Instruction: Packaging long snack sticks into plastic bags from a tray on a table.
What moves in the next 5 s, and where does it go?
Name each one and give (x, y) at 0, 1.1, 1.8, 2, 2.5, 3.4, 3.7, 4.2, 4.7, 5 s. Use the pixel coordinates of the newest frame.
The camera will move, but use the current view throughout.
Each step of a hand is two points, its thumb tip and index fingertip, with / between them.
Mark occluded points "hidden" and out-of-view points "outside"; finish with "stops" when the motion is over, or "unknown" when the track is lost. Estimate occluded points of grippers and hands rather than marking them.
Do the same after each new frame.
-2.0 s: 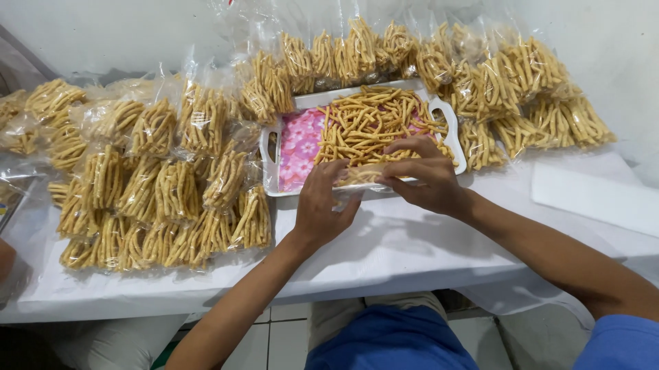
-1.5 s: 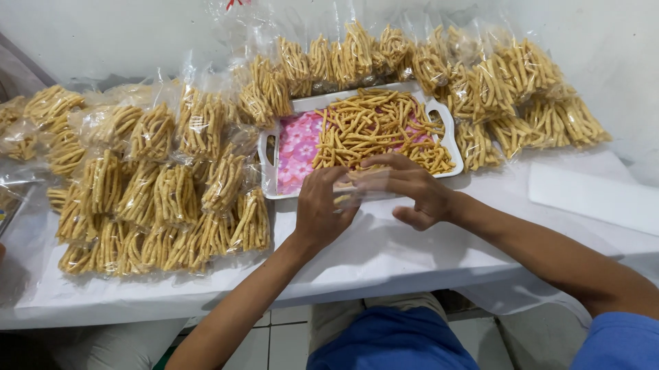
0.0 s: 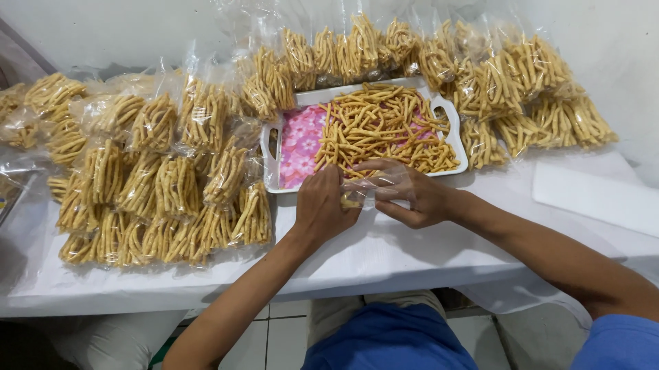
clear plastic bag partly filled with snack sticks: (369, 190) (359, 165) (360, 162) (361, 164) (368, 171) (365, 176) (363, 180) (367, 174) (371, 158) (377, 156)
yellow snack stick: hidden hidden (415, 111) (426, 103) (381, 154) hidden hidden hidden hidden hidden
left hand: (359, 198)/(340, 184) (358, 184)/(335, 175) (359, 185)/(337, 169) (364, 192)/(338, 169) (361, 192)/(341, 168) (360, 189)/(345, 175) (359, 190)/(344, 180) (363, 200)/(349, 168) (345, 193)/(347, 171) (340, 190)/(346, 171)
right hand: (375, 203)/(385, 207) (409, 129)/(408, 126) (414, 117)/(414, 112) (444, 97)/(440, 98) (396, 144)/(395, 142) (373, 182)/(374, 184) (378, 185)/(357, 194) (387, 164)/(388, 163) (431, 105)/(433, 105) (422, 134)/(422, 124)

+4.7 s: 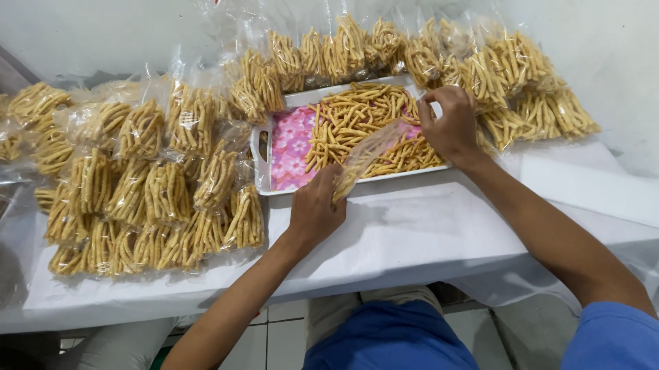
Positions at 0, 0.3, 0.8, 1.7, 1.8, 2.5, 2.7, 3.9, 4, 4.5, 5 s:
clear plastic bag partly filled with snack sticks: (364, 157) (370, 155) (368, 159) (361, 155) (362, 155) (361, 167) (359, 171) (357, 185) (358, 185) (361, 178) (360, 186)
curved yellow snack stick: hidden hidden hidden (408, 109) (414, 110) (373, 154) (368, 161) hidden hidden hidden hidden
left hand: (340, 193)/(341, 171) (335, 190)/(340, 171) (359, 191)/(338, 180) (350, 185)/(334, 169) (352, 184)/(335, 168) (349, 190)/(337, 171) (352, 194)/(336, 169) (358, 200)/(351, 176) (359, 200)/(353, 172) (357, 199)/(350, 169) (357, 199)/(355, 175)
right hand: (421, 102)/(423, 102) (414, 131)/(414, 122) (402, 131)/(397, 125) (421, 101)/(421, 96) (414, 105)/(427, 100) (386, 146)/(390, 142) (385, 149)/(388, 144) (368, 200)/(353, 191) (368, 185)/(364, 183) (375, 177)/(388, 179) (382, 183)/(390, 191)

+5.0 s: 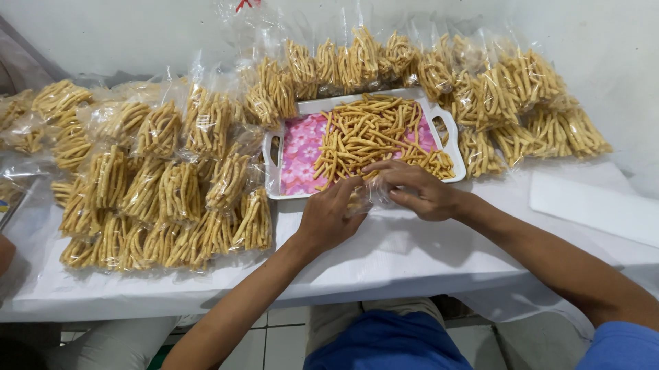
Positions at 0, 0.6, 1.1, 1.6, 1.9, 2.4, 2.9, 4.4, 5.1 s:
clear plastic bag partly filled with snack sticks: (369, 193) (377, 181) (385, 177) (368, 163) (370, 164) (373, 173) (376, 175) (373, 172) (374, 179)
yellow snack stick: hidden hidden hidden hidden hidden hidden hidden (393, 164) (373, 178)
left hand: (365, 206)/(364, 182) (372, 214)/(361, 175) (361, 213)/(351, 178) (357, 200)/(347, 176) (367, 201)/(348, 177) (362, 203)/(345, 186) (367, 205)/(344, 182) (358, 200)/(342, 182) (359, 202)/(348, 186)
right hand: (392, 190)/(399, 199) (401, 176)/(404, 187) (456, 140)/(448, 125) (402, 149)/(394, 129) (398, 151)/(391, 143) (409, 165)/(390, 138) (402, 149)/(403, 146) (398, 153)/(399, 139) (386, 169)/(398, 167)

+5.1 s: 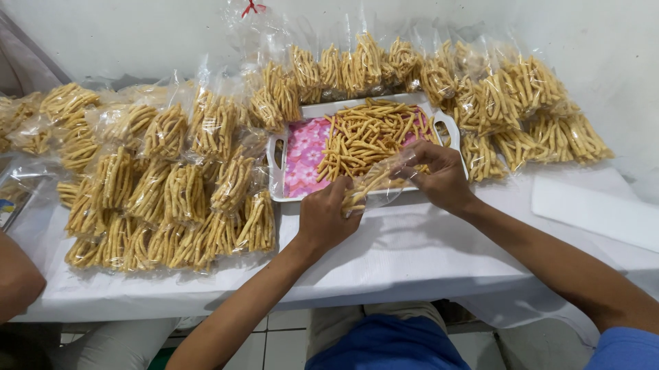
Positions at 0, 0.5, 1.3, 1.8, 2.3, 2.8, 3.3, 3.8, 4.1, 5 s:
clear plastic bag partly filled with snack sticks: (377, 182) (374, 185) (371, 194) (371, 204) (379, 187) (368, 170) (366, 161) (359, 157) (362, 159) (370, 168)
left hand: (362, 205)/(350, 189) (360, 205)/(350, 187) (366, 208)/(355, 191) (366, 217)/(361, 198) (369, 210)/(356, 195) (358, 199)/(343, 185) (350, 198)/(339, 182) (348, 190)/(340, 176) (344, 190)/(338, 173) (363, 196)/(344, 180)
right hand: (389, 173)/(401, 171) (387, 174)/(400, 175) (383, 183)/(383, 182) (384, 204)/(372, 209) (406, 178)/(409, 181) (397, 163)/(402, 163) (404, 160)/(405, 144) (399, 165)/(397, 160) (396, 167)/(395, 155) (404, 163)/(406, 159)

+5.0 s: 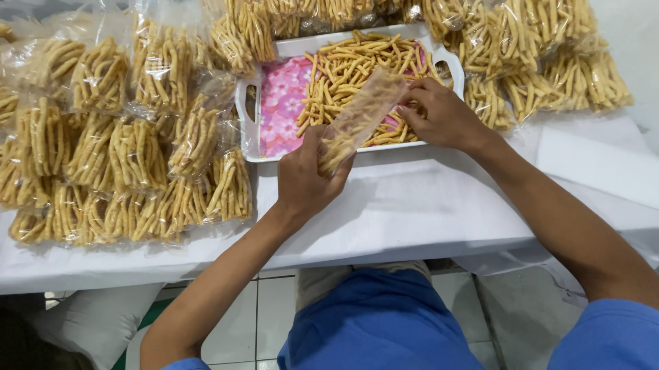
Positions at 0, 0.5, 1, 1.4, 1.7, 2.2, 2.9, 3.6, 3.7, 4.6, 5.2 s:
clear plastic bag partly filled with snack sticks: (359, 120) (363, 121) (364, 122) (363, 121) (366, 127) (368, 140) (366, 147) (364, 153) (365, 154) (359, 155) (366, 146)
yellow snack stick: hidden hidden (448, 31) (415, 97) (390, 116) (367, 133) hidden hidden hidden hidden hidden
left hand: (350, 154)/(328, 136) (342, 154)/(329, 136) (353, 158)/(327, 132) (352, 156)/(329, 133) (350, 160)/(331, 136) (351, 166)/(340, 135) (356, 167)/(344, 137) (359, 167)/(348, 143) (359, 166)/(348, 143) (353, 168)/(336, 143) (357, 173)/(337, 150)
right hand: (399, 112)/(401, 106) (408, 98)/(404, 74) (453, 54)/(455, 37) (450, 78)/(436, 80) (416, 101)/(411, 99) (392, 124)/(397, 117) (385, 129)/(389, 125) (382, 147)/(371, 145) (374, 152)/(366, 152) (374, 168)/(378, 169) (382, 146)/(386, 145)

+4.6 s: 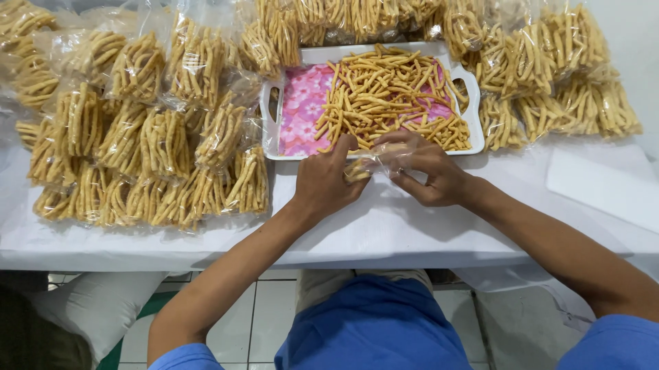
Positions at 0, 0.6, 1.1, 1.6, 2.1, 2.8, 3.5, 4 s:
clear plastic bag partly filled with snack sticks: (376, 161) (384, 153) (375, 130) (378, 129) (380, 129) (383, 133) (379, 152) (374, 162)
yellow snack stick: hidden hidden hidden hidden (421, 102) (435, 102) (384, 143) hidden
left hand: (368, 174)/(354, 149) (372, 178)/(355, 155) (362, 158)/(344, 141) (377, 166)/(349, 138) (357, 163)/(347, 141) (366, 168)/(348, 144) (359, 177)/(357, 149) (365, 172)/(359, 153)
right hand: (390, 173)/(394, 175) (401, 153)/(404, 152) (409, 119)/(411, 121) (401, 128)/(405, 136) (430, 100)/(429, 96) (470, 92)/(461, 95) (400, 140)/(400, 144) (386, 160)/(383, 162)

